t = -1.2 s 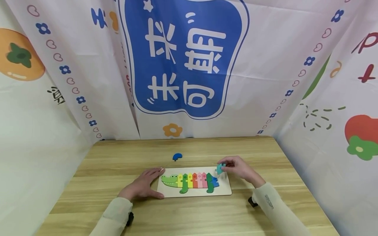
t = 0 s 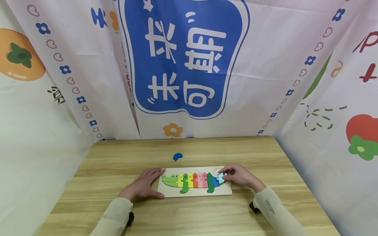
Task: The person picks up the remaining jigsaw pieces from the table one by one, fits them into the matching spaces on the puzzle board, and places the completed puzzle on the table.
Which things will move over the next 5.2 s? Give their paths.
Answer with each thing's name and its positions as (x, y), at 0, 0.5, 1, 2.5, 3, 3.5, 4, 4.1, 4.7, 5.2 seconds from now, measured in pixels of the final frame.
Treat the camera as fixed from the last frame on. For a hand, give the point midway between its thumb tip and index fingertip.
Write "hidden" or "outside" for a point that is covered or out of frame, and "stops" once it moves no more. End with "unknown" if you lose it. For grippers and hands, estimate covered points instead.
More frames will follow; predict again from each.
dark blue tail-tip puzzle piece: (177, 156) (177, 156) (177, 156) (177, 156) (177, 156) (177, 157) (183, 159) (186, 160) (201, 160) (205, 151)
right hand: (215, 176) (215, 175) (214, 177) (219, 174) (208, 158) (175, 155) (177, 160) (180, 161) (194, 161) (198, 150)

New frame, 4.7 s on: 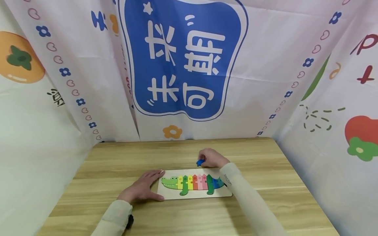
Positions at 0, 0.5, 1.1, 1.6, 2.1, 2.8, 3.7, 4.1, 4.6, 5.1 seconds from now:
dark blue tail-tip puzzle piece: (200, 162) (204, 153) (204, 151) (207, 154) (210, 155) (209, 156) (214, 160) (219, 168) (219, 171) (219, 172)
right hand: (194, 162) (198, 152) (199, 149) (201, 150) (203, 150) (202, 154) (209, 160) (214, 167) (213, 170) (213, 171)

